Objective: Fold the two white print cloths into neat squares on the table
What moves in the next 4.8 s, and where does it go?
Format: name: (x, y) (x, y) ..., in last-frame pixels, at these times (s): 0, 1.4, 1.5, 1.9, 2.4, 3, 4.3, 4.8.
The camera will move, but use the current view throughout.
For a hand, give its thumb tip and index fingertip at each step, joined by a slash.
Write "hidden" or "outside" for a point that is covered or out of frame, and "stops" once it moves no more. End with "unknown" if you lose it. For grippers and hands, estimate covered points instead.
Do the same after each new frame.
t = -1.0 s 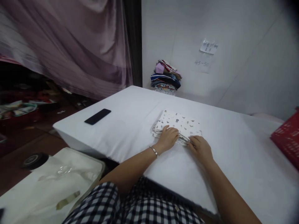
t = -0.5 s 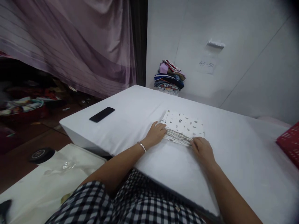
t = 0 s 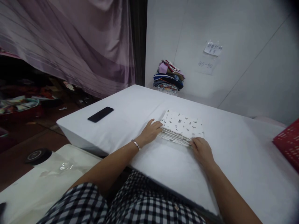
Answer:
stack of folded white print cloths: (182, 127) (182, 127) (182, 127) (182, 127) (182, 127) (182, 127) (182, 129) (202, 148)
left hand: (158, 130)/(160, 132) (159, 130)/(161, 130) (159, 130)/(161, 129) (160, 130)/(161, 129) (160, 132)/(162, 128) (166, 135)/(168, 131) (164, 122)/(159, 121) (185, 149)/(181, 151)
right hand: (191, 143)/(190, 141) (207, 143)/(204, 143) (207, 146)/(205, 145) (204, 148)/(200, 145) (204, 149)/(200, 144) (200, 148)/(197, 141) (197, 136)/(206, 133) (225, 145)/(226, 139)

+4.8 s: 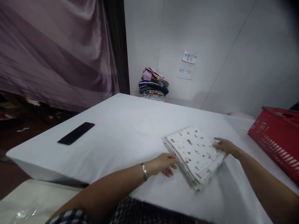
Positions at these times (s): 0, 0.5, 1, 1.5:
left hand: (179, 159)/(176, 161) (171, 136)/(170, 141) (171, 139)/(168, 141) (169, 146)/(168, 143)
right hand: (214, 145)/(214, 139) (203, 135)/(207, 136) (200, 135)/(204, 136) (188, 126)/(192, 124)

